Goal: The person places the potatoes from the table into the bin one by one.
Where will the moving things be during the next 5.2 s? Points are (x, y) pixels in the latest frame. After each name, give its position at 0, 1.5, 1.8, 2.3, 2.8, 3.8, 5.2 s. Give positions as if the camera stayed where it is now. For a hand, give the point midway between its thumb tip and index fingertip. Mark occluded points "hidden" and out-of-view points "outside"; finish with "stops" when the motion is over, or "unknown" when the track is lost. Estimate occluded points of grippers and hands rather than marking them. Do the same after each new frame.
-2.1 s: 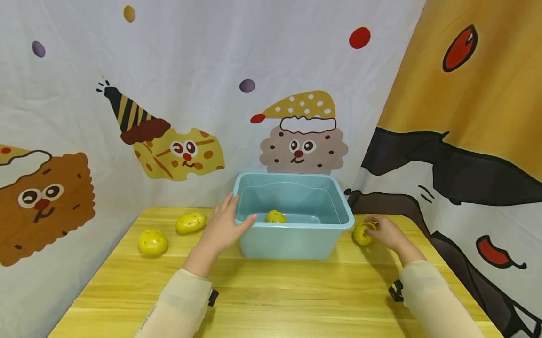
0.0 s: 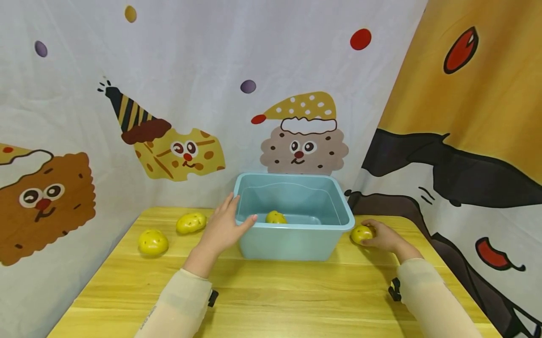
yellow potato: (362, 235) (366, 233) (367, 231) (369, 227) (372, 224) (373, 215) (371, 203)
right hand: (365, 235) (366, 234) (367, 232) (370, 229) (372, 226) (372, 217) (371, 204)

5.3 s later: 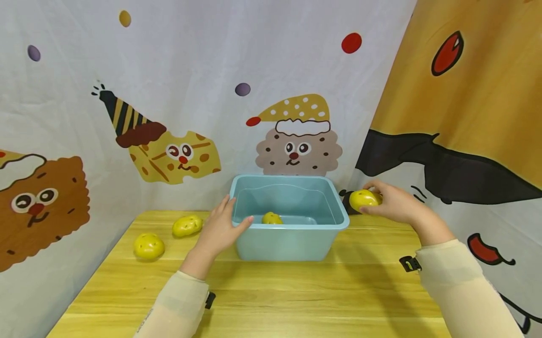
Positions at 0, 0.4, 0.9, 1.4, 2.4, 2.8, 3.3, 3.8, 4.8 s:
yellow potato: (364, 201) (360, 197) (354, 192) (348, 189) (336, 186) (329, 186) (323, 188) (320, 192) (319, 198)
right hand: (364, 202) (359, 197) (353, 193) (347, 189) (334, 185) (328, 187) (322, 188) (317, 191) (315, 197)

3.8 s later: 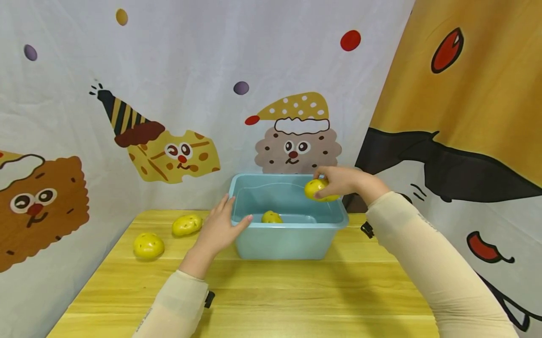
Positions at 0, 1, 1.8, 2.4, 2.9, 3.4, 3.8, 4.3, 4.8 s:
yellow potato: (319, 191) (319, 197) (318, 203) (318, 205) (316, 208) (311, 221) hidden hidden hidden
right hand: (316, 190) (315, 196) (311, 203) (311, 205) (311, 208) stops

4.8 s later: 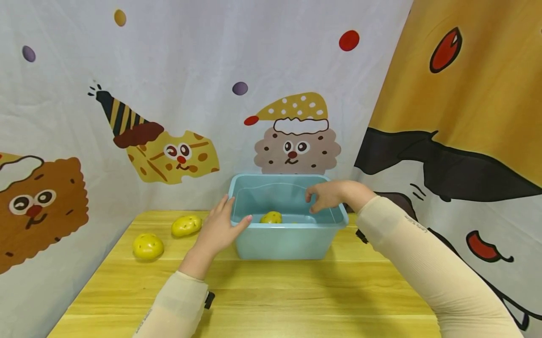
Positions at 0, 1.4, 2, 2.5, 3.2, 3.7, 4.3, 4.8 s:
right hand: (311, 210) (320, 216) (329, 214) (331, 212) (334, 203) (333, 204) unknown

